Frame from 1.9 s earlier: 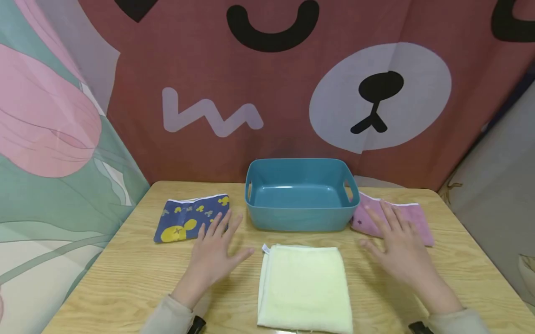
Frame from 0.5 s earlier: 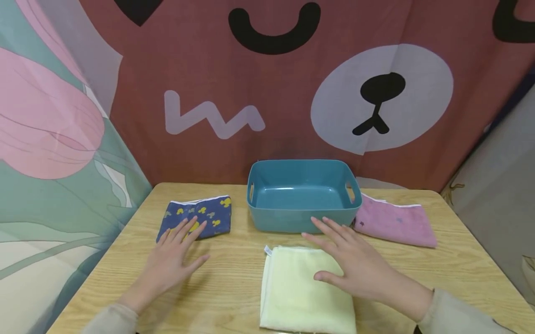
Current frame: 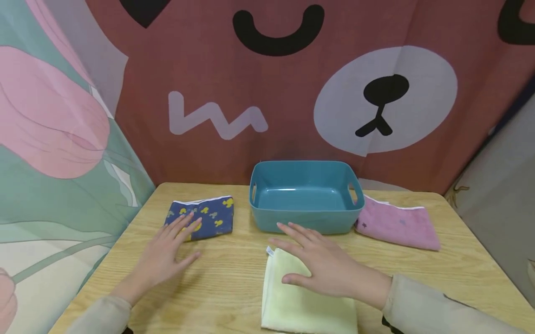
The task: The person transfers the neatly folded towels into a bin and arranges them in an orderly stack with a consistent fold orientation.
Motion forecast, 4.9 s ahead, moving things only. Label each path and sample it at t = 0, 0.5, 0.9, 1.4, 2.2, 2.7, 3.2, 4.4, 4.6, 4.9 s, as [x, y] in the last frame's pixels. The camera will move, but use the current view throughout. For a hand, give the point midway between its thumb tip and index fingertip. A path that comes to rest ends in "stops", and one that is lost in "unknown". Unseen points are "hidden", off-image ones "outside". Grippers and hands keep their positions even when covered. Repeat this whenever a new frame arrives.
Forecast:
left hand: [203, 237] [189, 227] [184, 216] [179, 209] [166, 204] [169, 208] [171, 211] [173, 217] stops
right hand: [278, 261] [250, 250] [232, 239] [221, 228] [208, 213] [214, 199] [221, 199] [227, 209] [228, 211] [228, 213]

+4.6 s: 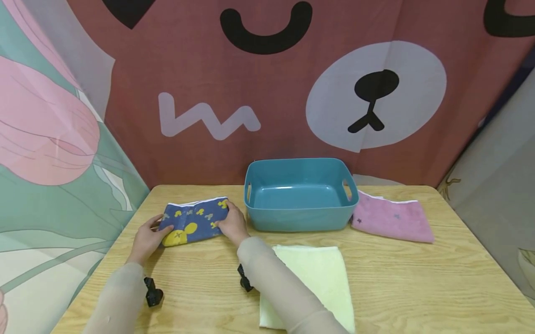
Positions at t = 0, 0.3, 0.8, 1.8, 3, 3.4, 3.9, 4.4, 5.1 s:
blue towel with yellow pattern: [194, 221] [194, 221] [193, 222] [188, 222] [175, 234] [180, 239] [188, 246] [207, 253] [236, 256]
left hand: [168, 221] [168, 223] [170, 225] [162, 221] [152, 229] [153, 234] [160, 242] [173, 252] [199, 254]
right hand: [223, 211] [223, 214] [220, 222] [218, 221] [202, 232] [209, 237] [225, 249] [247, 257] [277, 261]

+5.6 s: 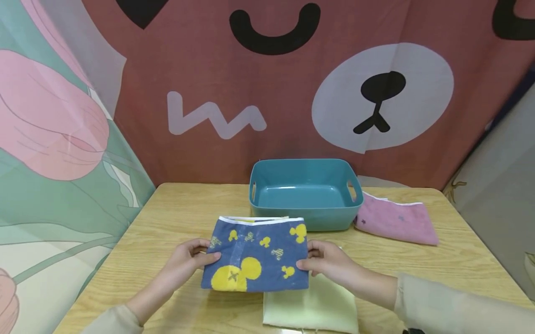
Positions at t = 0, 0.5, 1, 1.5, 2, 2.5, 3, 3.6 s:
blue towel with yellow pattern: [257, 255] [271, 255] [285, 255] [290, 249] [294, 235] [299, 218] [303, 204] hidden
left hand: [219, 252] [231, 253] [244, 254] [249, 249] [253, 237] [259, 220] [263, 206] unknown
right hand: [299, 262] [312, 262] [326, 259] [333, 251] [336, 238] [341, 221] [343, 206] unknown

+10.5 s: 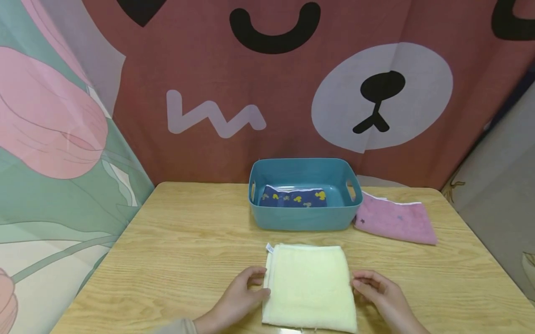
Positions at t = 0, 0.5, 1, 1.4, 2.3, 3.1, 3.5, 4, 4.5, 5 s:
pale yellow towel: [308, 287] [308, 287] [311, 287] [312, 288] [312, 288] [308, 285] [309, 276] [311, 269] [311, 257] [312, 239]
left hand: [271, 281] [269, 283] [279, 283] [283, 284] [285, 282] [280, 279] [278, 273] [278, 266] [278, 255] [275, 240]
right hand: [355, 278] [357, 284] [352, 283] [347, 281] [345, 279] [344, 279] [346, 273] [347, 260] [349, 248] [351, 230]

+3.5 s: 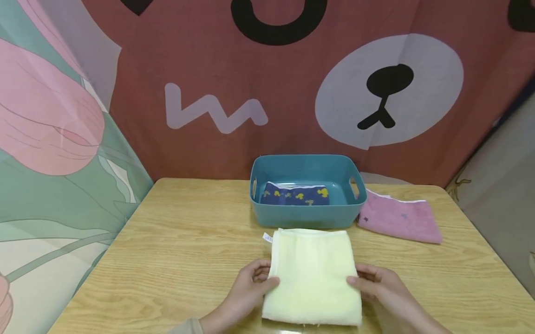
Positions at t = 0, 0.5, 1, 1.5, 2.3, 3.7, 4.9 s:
pale yellow towel: [312, 276] [314, 269] [315, 258] [315, 239] [318, 215] [315, 185] hidden
left hand: [280, 273] [281, 266] [280, 255] [277, 240] [279, 214] [279, 185] unknown
right hand: [350, 273] [350, 260] [353, 248] [356, 230] [359, 211] [355, 176] unknown

